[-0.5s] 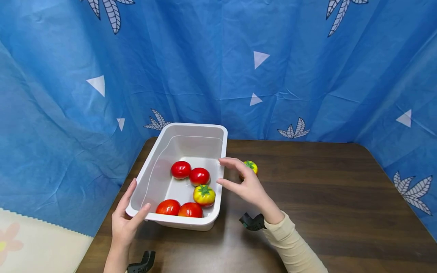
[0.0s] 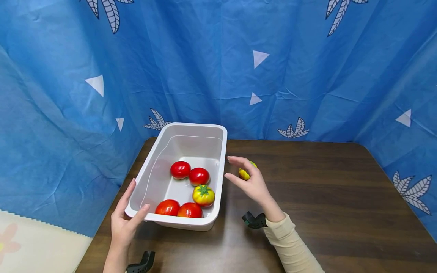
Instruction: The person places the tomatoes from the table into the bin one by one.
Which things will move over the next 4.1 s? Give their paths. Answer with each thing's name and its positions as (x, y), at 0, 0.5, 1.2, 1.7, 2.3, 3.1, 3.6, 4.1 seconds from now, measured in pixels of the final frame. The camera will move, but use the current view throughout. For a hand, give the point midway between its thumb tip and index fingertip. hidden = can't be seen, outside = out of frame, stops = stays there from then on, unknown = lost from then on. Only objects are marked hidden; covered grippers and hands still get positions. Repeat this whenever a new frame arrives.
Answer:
right hand: (228, 168) (237, 165) (244, 165) (246, 165) (244, 169) (246, 167) (246, 163) (246, 161)

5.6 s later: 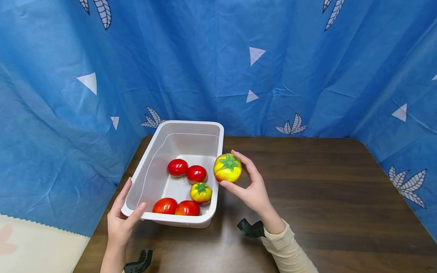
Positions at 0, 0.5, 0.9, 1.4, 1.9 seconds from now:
yellow tomato with green stem: (227, 168) (216, 176) (207, 183) (202, 197) (202, 197)
right hand: (228, 169) (216, 178) (207, 185) (203, 189) (204, 191)

